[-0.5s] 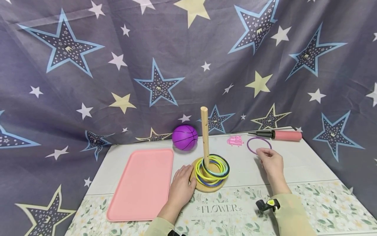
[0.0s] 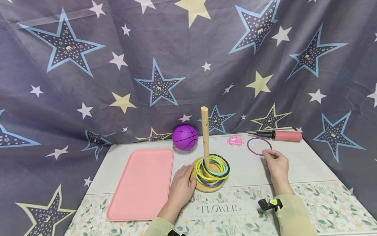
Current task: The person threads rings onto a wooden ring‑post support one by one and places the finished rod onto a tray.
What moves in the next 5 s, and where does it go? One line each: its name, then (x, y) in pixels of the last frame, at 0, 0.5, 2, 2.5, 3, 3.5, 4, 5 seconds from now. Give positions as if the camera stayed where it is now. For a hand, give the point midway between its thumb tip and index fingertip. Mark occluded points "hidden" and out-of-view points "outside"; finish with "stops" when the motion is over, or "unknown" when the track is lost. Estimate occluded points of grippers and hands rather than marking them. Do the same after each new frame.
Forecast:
purple ring: (259, 146) (259, 146) (259, 147) (259, 147) (258, 152) stops
right hand: (260, 151) (261, 151) (267, 148) (267, 149) (267, 152) (267, 153) (267, 151) (265, 150)

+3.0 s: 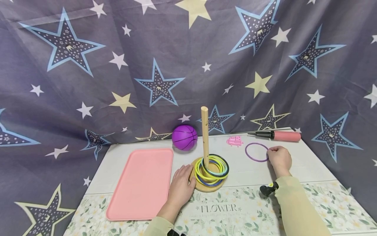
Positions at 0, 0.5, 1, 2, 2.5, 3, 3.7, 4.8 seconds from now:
purple ring: (257, 152) (258, 154) (258, 154) (257, 154) (254, 148) (250, 143) (241, 135) (221, 120)
right hand: (266, 152) (266, 153) (266, 151) (264, 150) (261, 142) (256, 135) (247, 126) (229, 110)

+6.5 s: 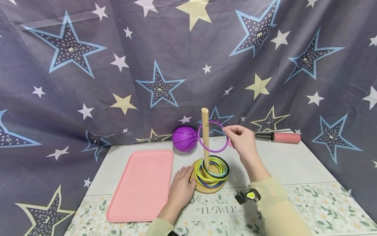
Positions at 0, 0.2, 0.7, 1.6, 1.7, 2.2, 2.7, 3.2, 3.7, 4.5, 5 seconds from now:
purple ring: (213, 136) (214, 141) (216, 152) (216, 165) (216, 165) stops
right hand: (220, 129) (220, 134) (221, 145) (221, 158) (221, 159) (221, 158) (223, 157) (226, 157) (227, 160) (225, 166) (211, 163)

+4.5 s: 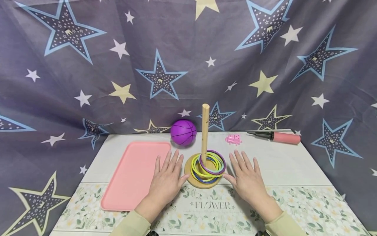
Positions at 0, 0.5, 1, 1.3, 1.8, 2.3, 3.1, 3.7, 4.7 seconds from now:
purple ring: (212, 162) (212, 162) (212, 162) (205, 163) (205, 162) (187, 161) (150, 161) (141, 161) (142, 160)
wooden ring post with stacked rings: (204, 155) (204, 155) (204, 155) (204, 154) (204, 154) (187, 152) (151, 151) (140, 153) (139, 156)
left hand: (182, 164) (177, 165) (163, 166) (154, 166) (135, 167) (121, 167) (111, 170) (112, 171) (112, 174)
right hand: (222, 164) (209, 160) (199, 156) (197, 156) (196, 155) (180, 153) (143, 151) (134, 153) (136, 154)

